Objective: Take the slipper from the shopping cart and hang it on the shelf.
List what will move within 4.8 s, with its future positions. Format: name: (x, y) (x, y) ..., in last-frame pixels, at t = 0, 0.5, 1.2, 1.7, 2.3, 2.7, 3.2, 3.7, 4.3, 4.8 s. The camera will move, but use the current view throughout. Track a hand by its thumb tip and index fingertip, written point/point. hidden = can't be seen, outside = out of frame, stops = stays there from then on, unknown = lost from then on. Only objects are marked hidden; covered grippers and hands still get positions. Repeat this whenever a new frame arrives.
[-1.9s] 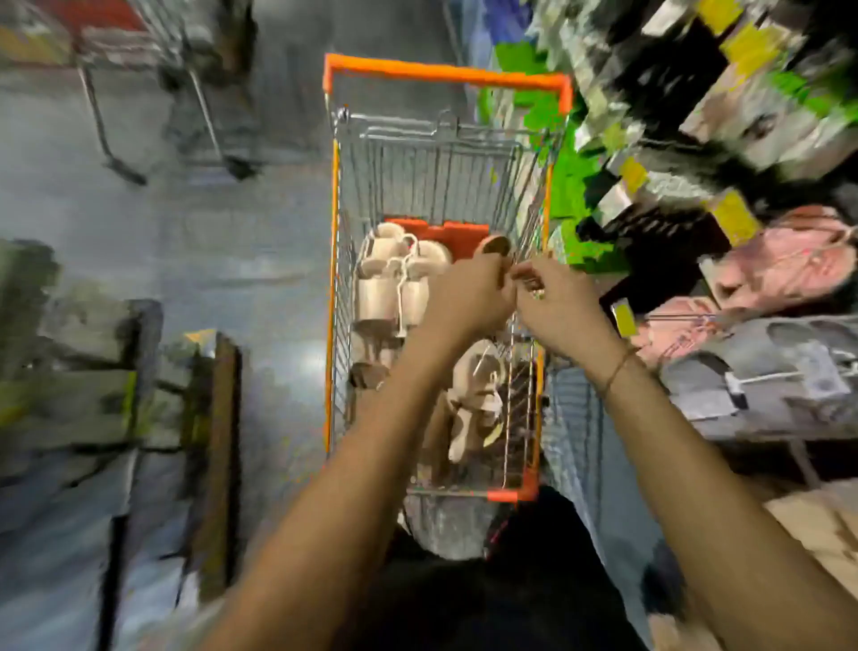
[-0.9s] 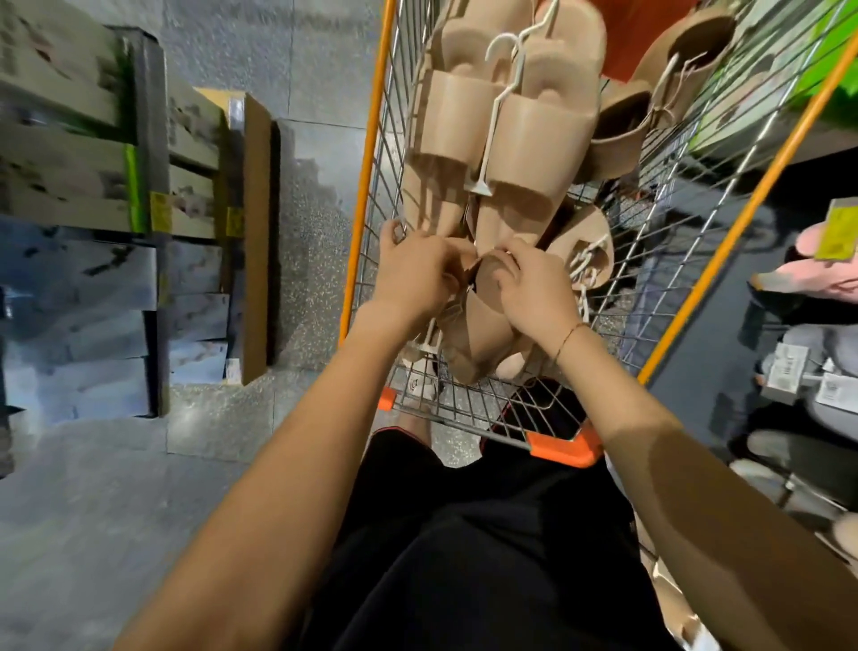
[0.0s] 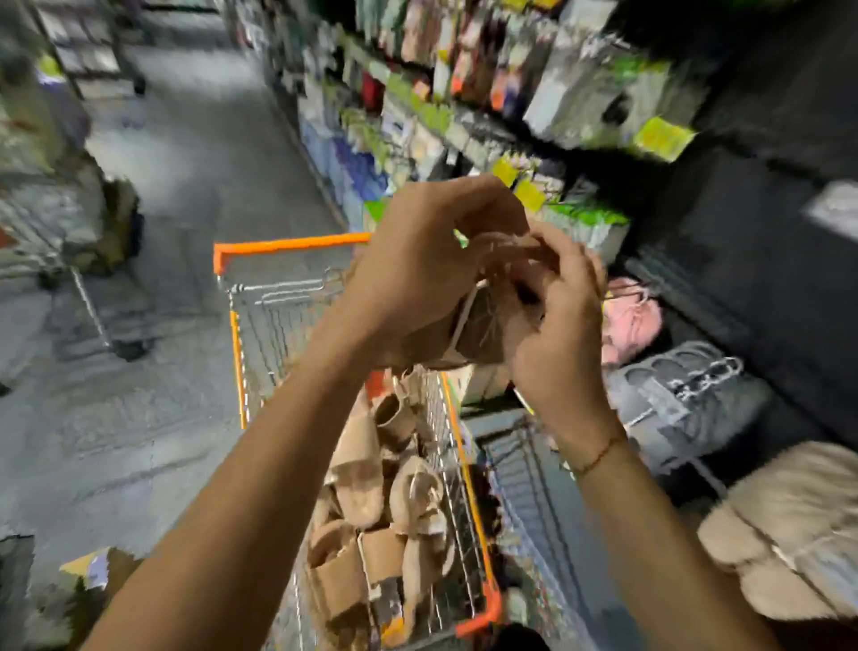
brown slipper pair on white hanger: (449, 333) hidden hidden outside hidden hidden hidden hidden hidden hidden
beige slipper pair on white hanger: (354, 463) (354, 463) (354, 463) (354, 463) (354, 463) (354, 463) (327, 442) (330, 452) (389, 342) outside

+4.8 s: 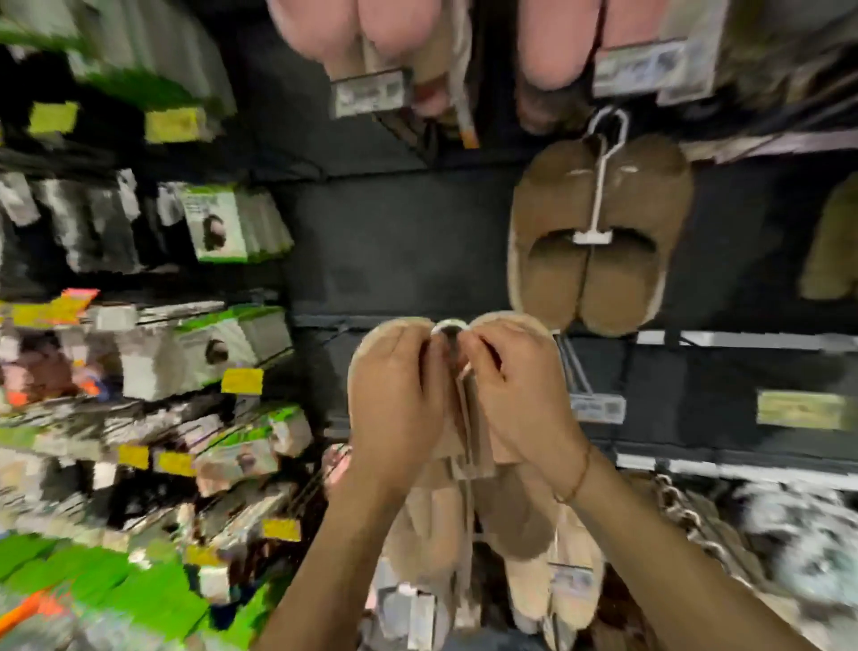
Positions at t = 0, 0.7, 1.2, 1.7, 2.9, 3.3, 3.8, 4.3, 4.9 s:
beige slipper pair on white hanger: (466, 450) (630, 235) (629, 227) (616, 242) hidden hidden hidden hidden hidden
left hand: (434, 334)/(441, 348) (604, 100)/(617, 124) (608, 98)/(622, 101) (564, 152)/(565, 145) outside outside outside outside outside
right hand: (470, 332)/(464, 358) (639, 84)/(638, 130) (648, 92)/(630, 122) (639, 140)/(636, 148) outside outside outside outside outside

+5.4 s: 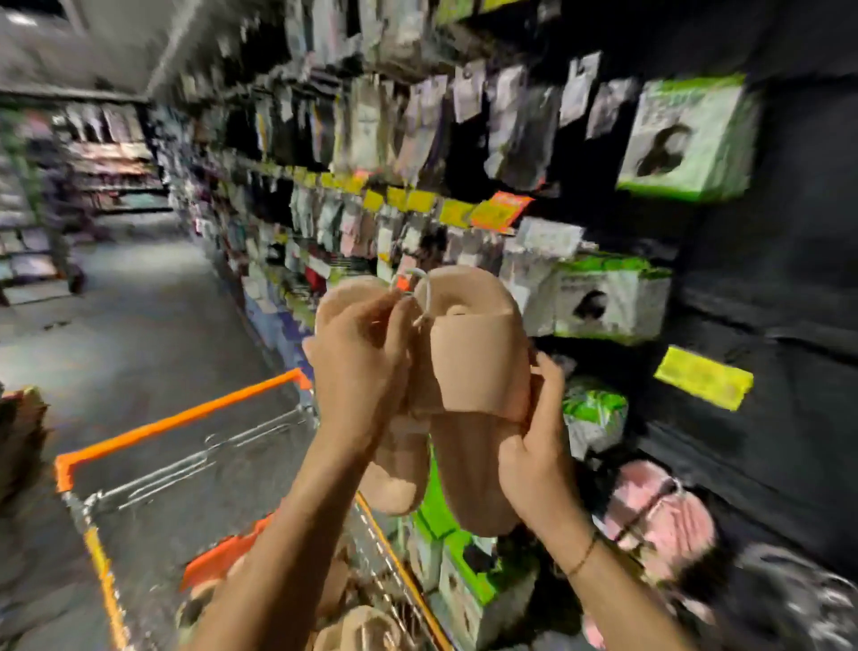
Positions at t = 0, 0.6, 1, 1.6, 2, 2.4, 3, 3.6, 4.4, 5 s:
beige slipper pair on white hanger: (429, 389) outside outside outside outside outside outside (746, 182) hidden hidden
left hand: (403, 297)/(408, 302) outside outside/(856, 1) outside/(835, 52) outside/(855, 8) outside/(852, 78) outside (478, 275)/(473, 276) outside outside
right hand: (514, 435)/(523, 351) outside outside outside outside outside outside (489, 306)/(484, 297) outside outside

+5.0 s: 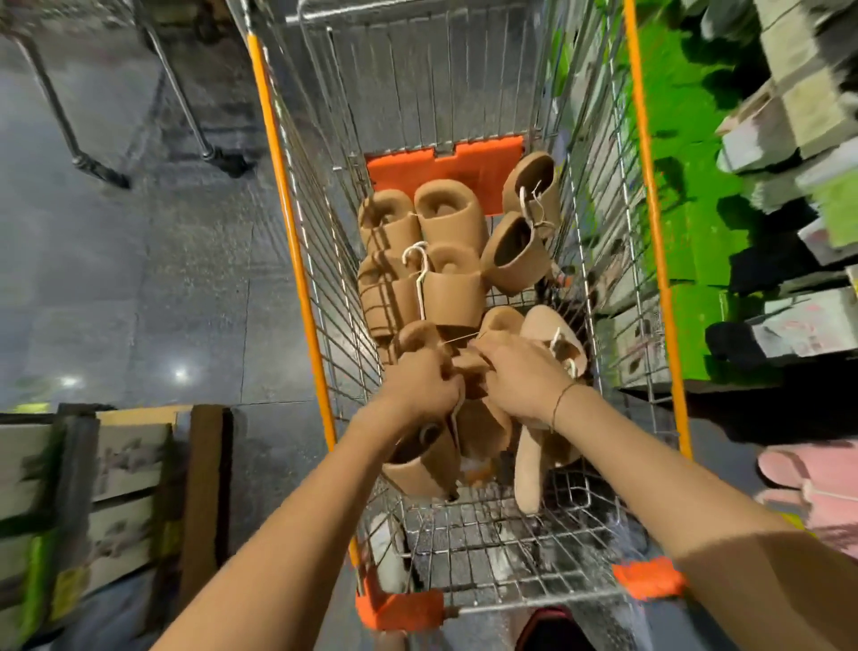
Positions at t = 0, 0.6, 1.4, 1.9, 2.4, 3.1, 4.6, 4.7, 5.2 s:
bunch of white plastic hangers: (563, 352) (563, 352) (563, 352) (563, 352) (563, 352) (563, 352) (563, 352) (563, 352) (574, 327)

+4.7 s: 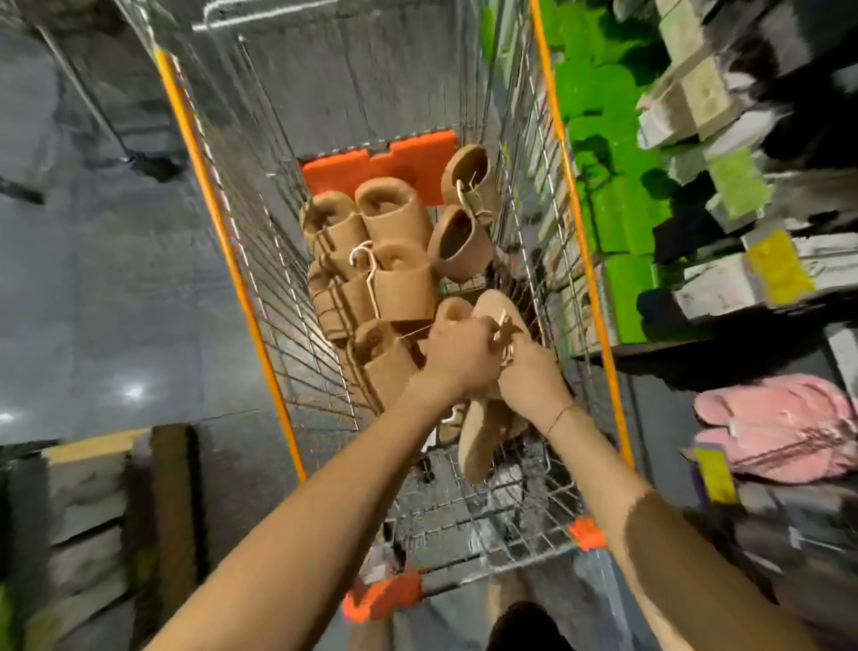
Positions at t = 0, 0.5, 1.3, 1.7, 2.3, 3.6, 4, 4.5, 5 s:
beige slipper pair with round tag: (489, 396) (498, 377) (494, 395) (485, 393) (471, 336) hidden hidden hidden hidden
bunch of white plastic hangers: (504, 336) (515, 317) (548, 346) (580, 367) (580, 363) (470, 500) stops
left hand: (501, 345)/(491, 342) (492, 303)/(496, 307) (489, 333)/(462, 347) (463, 419)/(448, 398) (468, 424)/(455, 399) (381, 577)/(401, 410) unknown
right hand: (513, 363)/(509, 334) (521, 354)/(510, 318) (542, 342)/(553, 351) (567, 369)/(578, 383) (559, 349)/(572, 366) unknown

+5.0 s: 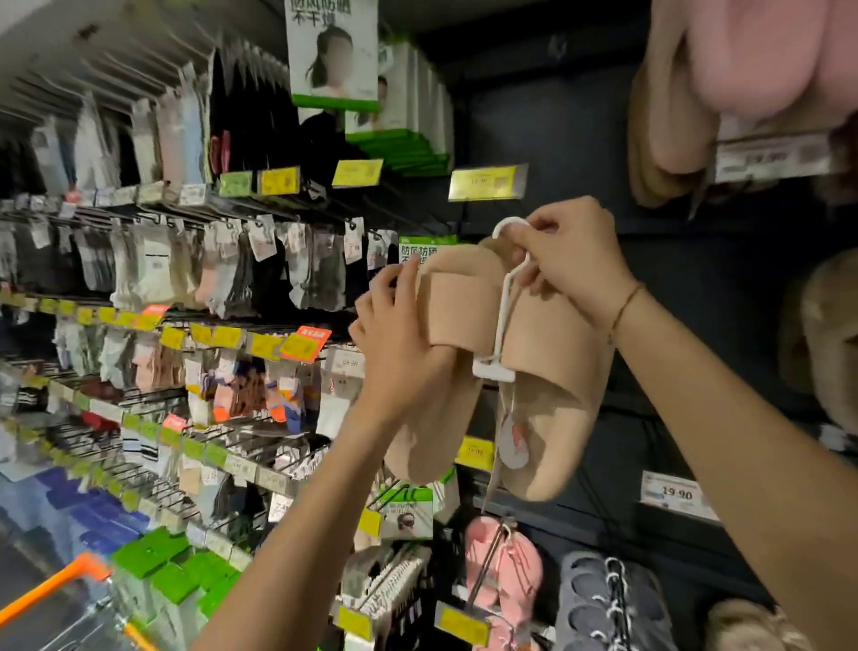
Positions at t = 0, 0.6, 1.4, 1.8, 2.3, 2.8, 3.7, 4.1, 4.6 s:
beige slipper pair with round tag: (496, 369) (504, 353) (523, 307) (514, 304) (516, 321) (518, 311) stops
left hand: (448, 333)/(418, 257) (507, 232)/(499, 244) (488, 213)/(498, 223) (480, 204)/(495, 206) (501, 224)/(509, 237) (458, 267)/(458, 278) outside outside outside
right hand: (507, 223)/(511, 248) (528, 235)/(510, 240) (511, 199)/(504, 200) (508, 200)/(494, 188) (516, 224)/(517, 225) (465, 275)/(460, 265) outside outside outside

